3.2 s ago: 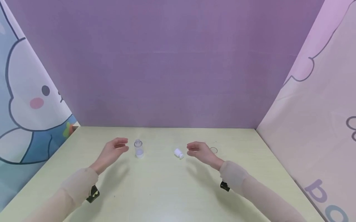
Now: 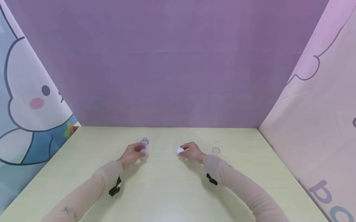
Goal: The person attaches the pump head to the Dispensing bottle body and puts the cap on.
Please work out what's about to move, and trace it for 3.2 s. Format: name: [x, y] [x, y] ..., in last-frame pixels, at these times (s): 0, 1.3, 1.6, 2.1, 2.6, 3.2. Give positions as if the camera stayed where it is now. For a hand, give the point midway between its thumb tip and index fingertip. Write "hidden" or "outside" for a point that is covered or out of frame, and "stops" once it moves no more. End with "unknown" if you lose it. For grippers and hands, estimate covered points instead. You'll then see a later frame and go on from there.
clear dispensing bottle body: [144, 147] [149, 145] [152, 146] [155, 148] [158, 151] [160, 151]
white pump head: [181, 150] [188, 146] [188, 146] [188, 145] [188, 144] [184, 144]
right hand: [178, 151] [185, 146] [186, 147] [185, 146] [184, 145] [181, 144]

